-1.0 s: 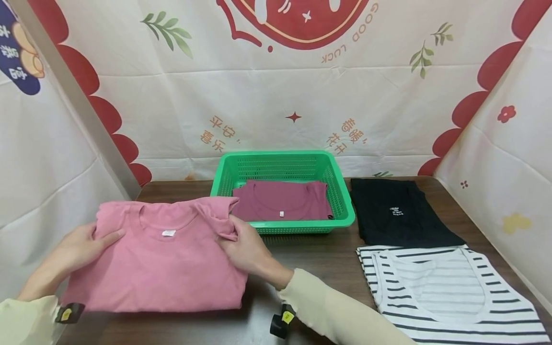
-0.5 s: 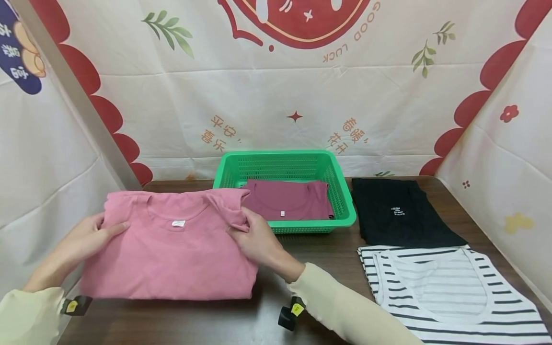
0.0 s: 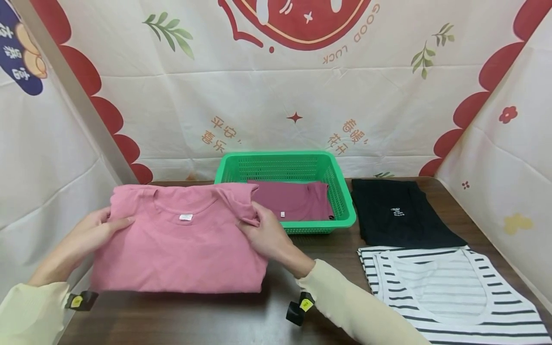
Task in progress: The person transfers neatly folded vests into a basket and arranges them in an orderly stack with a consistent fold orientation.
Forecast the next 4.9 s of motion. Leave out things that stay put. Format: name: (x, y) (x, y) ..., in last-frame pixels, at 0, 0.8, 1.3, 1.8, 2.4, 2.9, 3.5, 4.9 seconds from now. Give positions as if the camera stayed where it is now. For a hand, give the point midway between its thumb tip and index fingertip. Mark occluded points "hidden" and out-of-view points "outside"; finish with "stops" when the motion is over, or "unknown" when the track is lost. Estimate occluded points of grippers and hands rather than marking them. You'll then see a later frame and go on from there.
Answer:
folded pink top: (182, 241) (195, 232) (200, 230) (208, 226) (216, 219) (224, 212) (233, 203) (263, 186)
left hand: (141, 213) (152, 209) (157, 206) (164, 204) (171, 198) (180, 195) (189, 185) (218, 177)
right hand: (246, 218) (258, 209) (264, 206) (273, 203) (282, 197) (289, 186) (297, 177) (326, 159)

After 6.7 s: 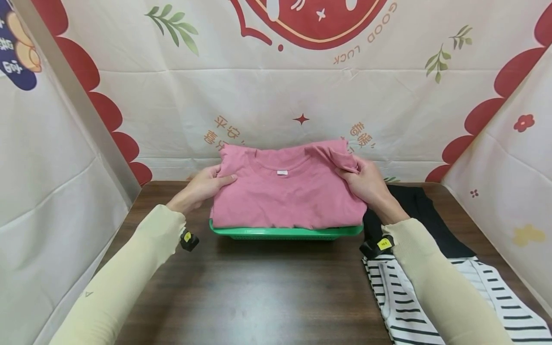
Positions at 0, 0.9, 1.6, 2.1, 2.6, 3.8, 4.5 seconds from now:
folded pink top: (285, 189) (287, 193) (286, 196) (285, 197) (284, 198) (283, 202) (282, 204)
left hand: (245, 173) (251, 179) (250, 178) (250, 181) stops
right hand: (345, 167) (342, 173) (340, 180) (340, 183) (341, 185) (339, 179) (339, 176)

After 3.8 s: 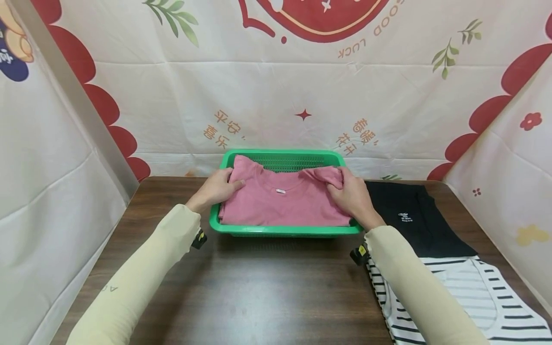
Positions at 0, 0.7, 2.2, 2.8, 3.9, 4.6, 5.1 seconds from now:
left hand: (251, 182) (250, 182) (254, 192) (261, 197) (290, 217) (317, 238) (337, 257)
right hand: (341, 177) (341, 173) (340, 182) (340, 187) (357, 199) (385, 213) (401, 222)

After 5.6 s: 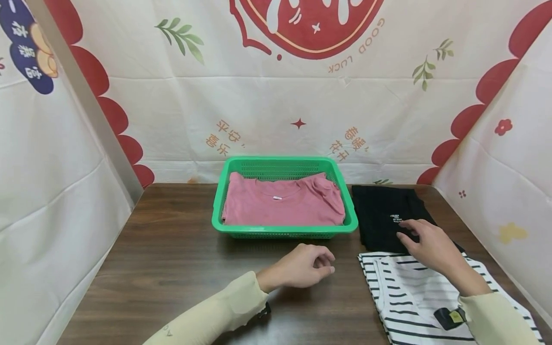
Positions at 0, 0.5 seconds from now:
left hand: (343, 267) (357, 280)
right hand: (407, 231) (426, 242)

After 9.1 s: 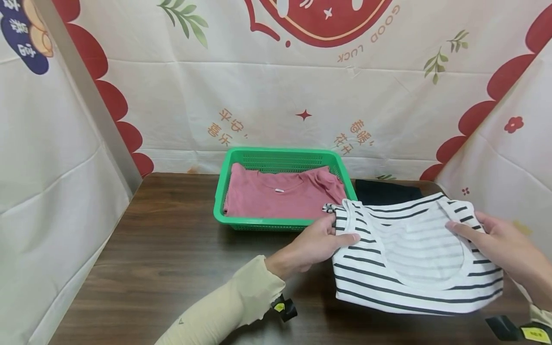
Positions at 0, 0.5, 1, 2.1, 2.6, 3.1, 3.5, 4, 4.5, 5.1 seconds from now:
black-and-white striped vest: (414, 257) (400, 247) (384, 238) (350, 227) (332, 221) (318, 216) (311, 214) (303, 209) (298, 203) (296, 199)
left hand: (367, 229) (353, 219) (339, 212) (308, 201) (289, 196) (276, 192) (269, 192) (263, 186) (261, 182) (257, 175)
right hand: (459, 220) (449, 213) (432, 208) (401, 199) (384, 193) (369, 191) (360, 190) (351, 184) (346, 180) (344, 177)

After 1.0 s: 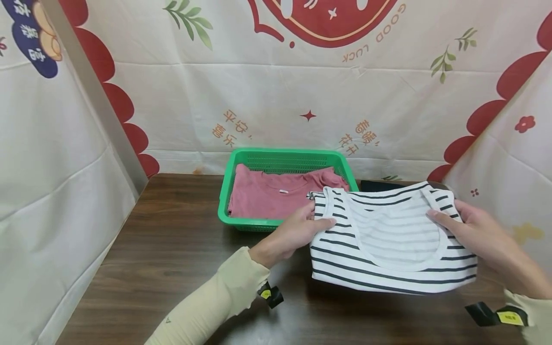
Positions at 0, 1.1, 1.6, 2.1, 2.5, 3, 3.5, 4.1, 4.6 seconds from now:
black-and-white striped vest: (390, 240) (355, 229) (337, 222) (323, 217) (315, 215) (307, 210) (303, 204) (301, 200) (299, 196)
left hand: (344, 214) (312, 203) (293, 197) (280, 193) (273, 193) (267, 187) (265, 183) (261, 176) (259, 172)
right hand: (439, 209) (408, 200) (390, 195) (374, 192) (365, 191) (356, 185) (351, 181) (349, 178) (347, 175)

